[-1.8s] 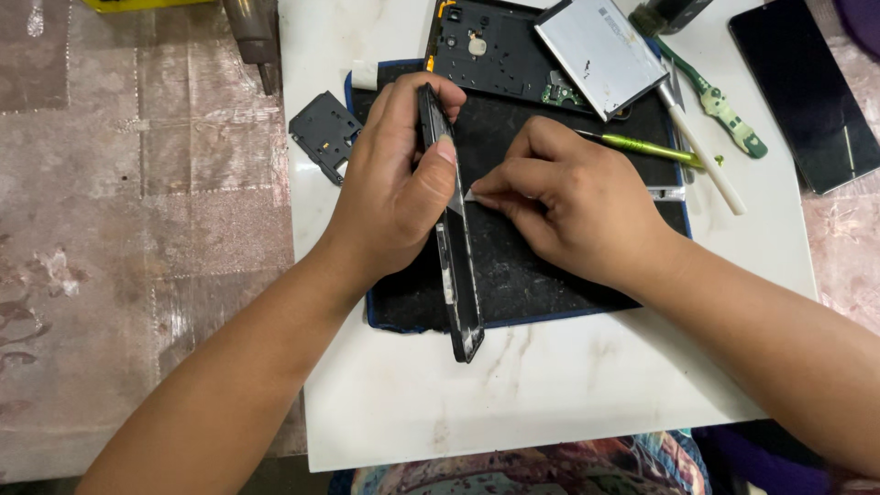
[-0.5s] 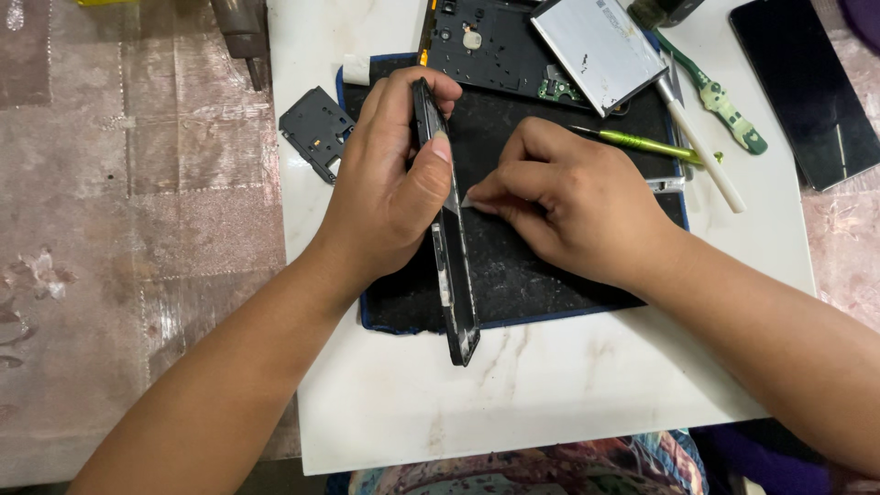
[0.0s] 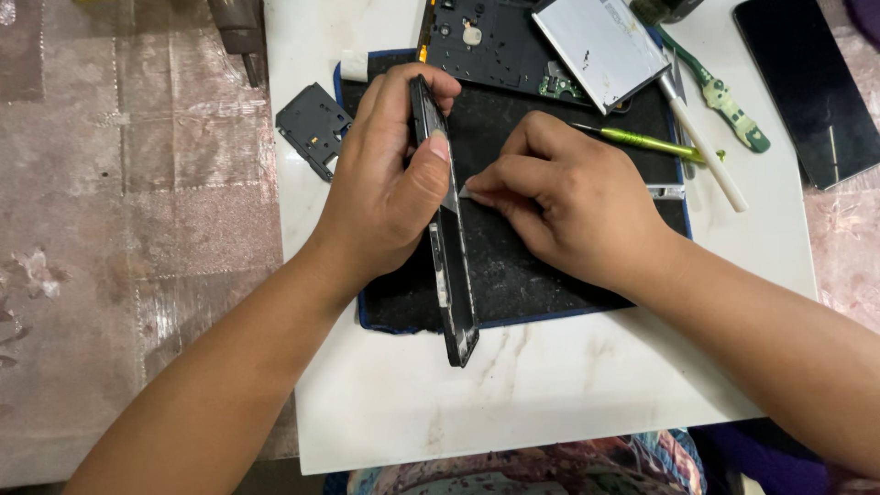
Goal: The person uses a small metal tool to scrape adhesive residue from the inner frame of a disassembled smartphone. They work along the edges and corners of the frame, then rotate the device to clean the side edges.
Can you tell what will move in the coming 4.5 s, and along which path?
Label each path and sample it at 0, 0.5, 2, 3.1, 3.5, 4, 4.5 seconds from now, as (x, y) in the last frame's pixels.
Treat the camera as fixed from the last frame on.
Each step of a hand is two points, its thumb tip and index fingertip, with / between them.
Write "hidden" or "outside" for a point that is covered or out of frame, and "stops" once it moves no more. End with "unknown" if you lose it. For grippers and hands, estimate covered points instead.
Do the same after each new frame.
slim silver utility knife: (663, 193) (660, 193) (658, 193) (662, 186) (662, 183) (662, 177) (659, 172)
right hand: (490, 208)/(481, 195) (489, 210)/(481, 197) (486, 211)/(480, 198) (494, 217)/(482, 201) (493, 219)/(488, 205) (492, 223)/(489, 208) (496, 226)/(492, 213)

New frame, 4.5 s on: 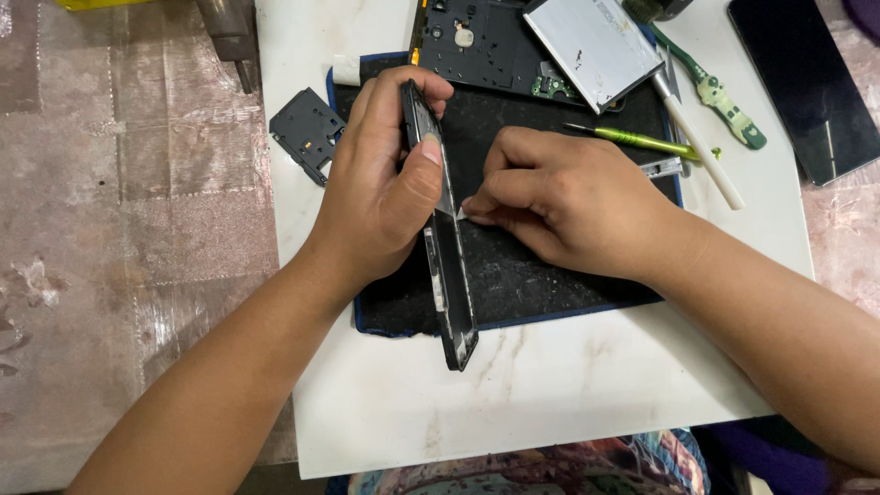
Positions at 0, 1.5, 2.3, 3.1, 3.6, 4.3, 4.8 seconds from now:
slim silver utility knife: (657, 169) (662, 186) (658, 181) (661, 179) (659, 171) (658, 160) (657, 158)
right hand: (492, 226)/(487, 213) (481, 212)/(480, 198) (482, 219)/(479, 206) (485, 226)/(474, 209) (468, 229)/(485, 217) (480, 232)/(486, 220) (486, 239)/(492, 227)

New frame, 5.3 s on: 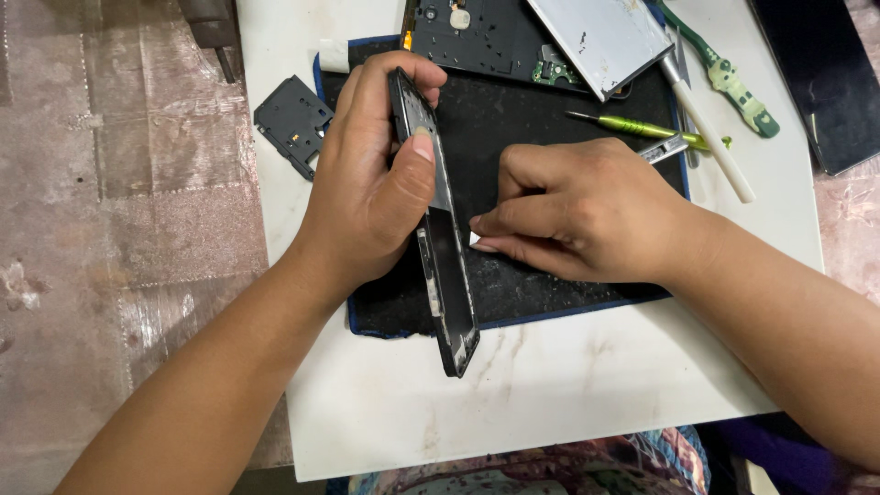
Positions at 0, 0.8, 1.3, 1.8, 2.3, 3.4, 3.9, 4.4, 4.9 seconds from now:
slim silver utility knife: (660, 151) (676, 161) (658, 153) (668, 187) (673, 190) (673, 176) (669, 176) stops
left hand: (430, 138)/(428, 88) (429, 143)/(426, 85) (447, 148)/(433, 80) (441, 145)/(435, 76) (447, 144)/(435, 72) (443, 146)/(438, 63) (441, 143)/(436, 63) (453, 192)/(419, 49) (431, 163)/(400, 31)
right hand: (487, 248)/(486, 230) (491, 208)/(493, 191) (506, 206)/(490, 181) (486, 225)/(478, 207) (488, 223)/(480, 207) (485, 232)/(479, 218) (483, 237)/(483, 223) (487, 234)/(483, 222) (485, 227)/(476, 213)

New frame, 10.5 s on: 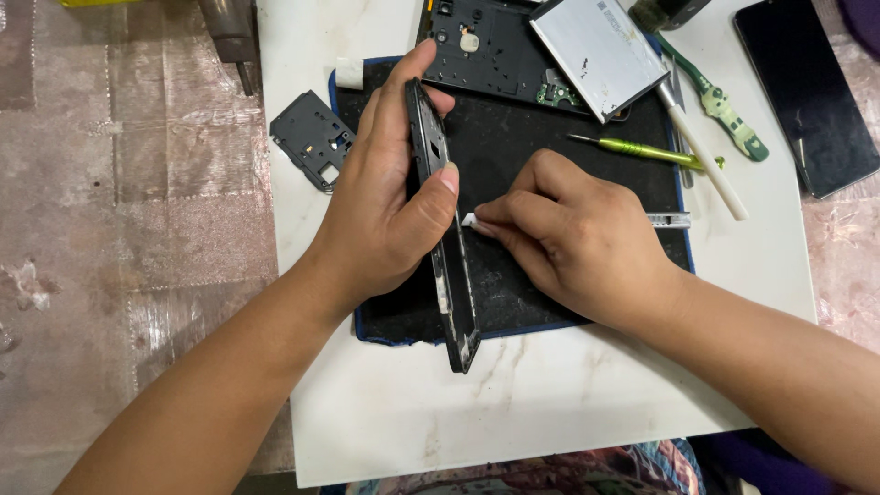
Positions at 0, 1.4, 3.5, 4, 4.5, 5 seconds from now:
slim silver utility knife: (665, 220) (667, 216) (566, 207) (566, 207) (566, 207) (517, 221)

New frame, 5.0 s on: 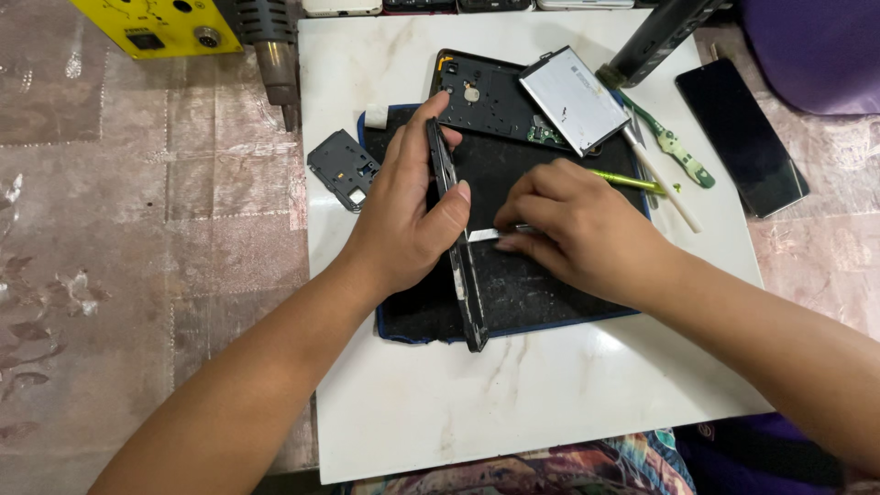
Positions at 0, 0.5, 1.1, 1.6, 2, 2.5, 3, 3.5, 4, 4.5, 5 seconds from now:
slim silver utility knife: (523, 230) (654, 229) (639, 228) (639, 222) (637, 224) (636, 224) (635, 224) (636, 226) (636, 224) (640, 229) (638, 215)
right hand: (506, 249)/(504, 225) (511, 235)/(502, 221) (493, 245)/(486, 230) (495, 251)/(486, 236) (493, 247)/(487, 234) (495, 251)/(486, 236) (491, 248)/(482, 234) (491, 245)/(485, 231) (491, 248)/(485, 236) (494, 245)/(488, 232) (498, 253)/(491, 240)

